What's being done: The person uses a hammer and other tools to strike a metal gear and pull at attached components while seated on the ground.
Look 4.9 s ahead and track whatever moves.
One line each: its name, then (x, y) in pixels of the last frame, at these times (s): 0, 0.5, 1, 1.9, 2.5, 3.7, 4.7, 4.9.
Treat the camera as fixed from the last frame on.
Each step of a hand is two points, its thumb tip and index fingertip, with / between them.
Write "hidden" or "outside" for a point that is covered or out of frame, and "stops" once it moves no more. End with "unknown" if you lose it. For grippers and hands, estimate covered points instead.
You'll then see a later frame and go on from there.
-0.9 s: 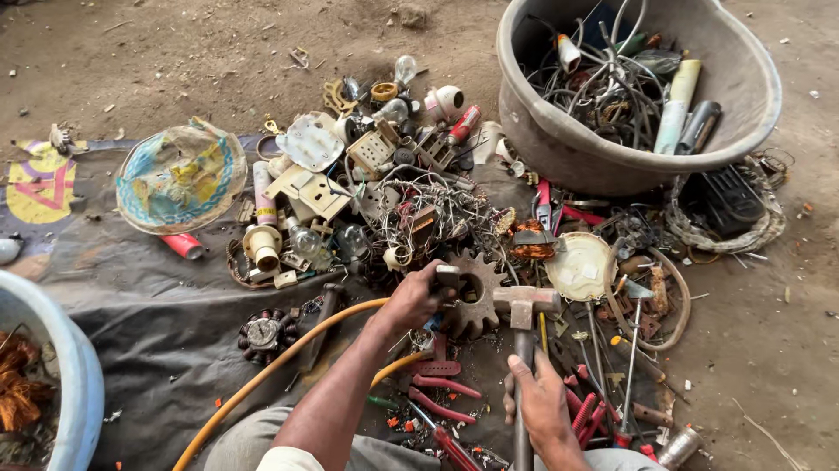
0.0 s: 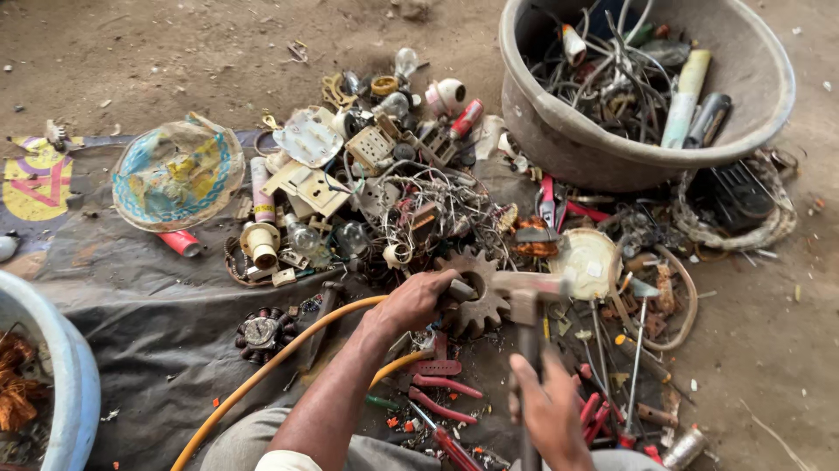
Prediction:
metal hammer: (527, 330) (505, 325) (505, 330) (510, 345) (508, 343) (505, 347) (530, 333) (507, 309)
orange hose with metal tip: (278, 361) (278, 361) (278, 361) (278, 361) (278, 361) (275, 422) (259, 416) (267, 410)
small dark rectangular block: (460, 289) hidden hidden (458, 282) (418, 332) (404, 409) stops
left hand: (452, 301)/(458, 285) (448, 299)/(463, 277) (445, 296)/(452, 285) (459, 306)/(461, 281) (398, 342)/(400, 338) (426, 318)/(414, 324) stops
right hand: (516, 360)/(515, 351) (497, 365)/(518, 326) (500, 368)/(514, 338) (500, 360)/(498, 353) (500, 356)/(497, 347) (497, 349)/(492, 351) (481, 347)/(492, 341) (489, 347)/(498, 338)

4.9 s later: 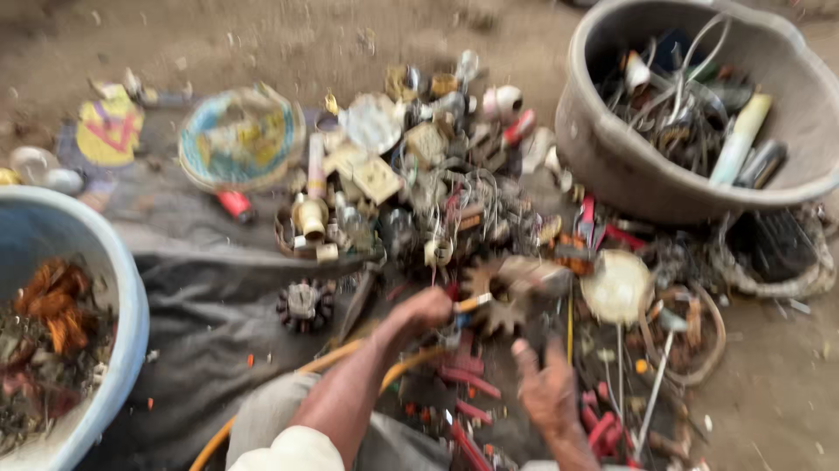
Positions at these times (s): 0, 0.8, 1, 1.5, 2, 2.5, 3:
metal hammer: (540, 311) (664, 386) (500, 325) (524, 322) (730, 417) (554, 311) (554, 312)
orange hose with metal tip: (312, 368) (300, 363) (304, 369) (290, 361) (279, 367) (304, 367) (311, 377)
left hand: (451, 309)/(441, 319) (450, 307)/(443, 314) (455, 304)/(445, 305) (452, 311)/(446, 317) (445, 313)/(441, 321) (453, 314)/(445, 319) (455, 306)/(463, 297)
right hand: (518, 344)/(526, 338) (566, 363)/(562, 347) (496, 351)/(507, 352) (502, 342)/(514, 339) (584, 369)/(576, 357) (545, 350)/(536, 363) (543, 351)/(531, 358)

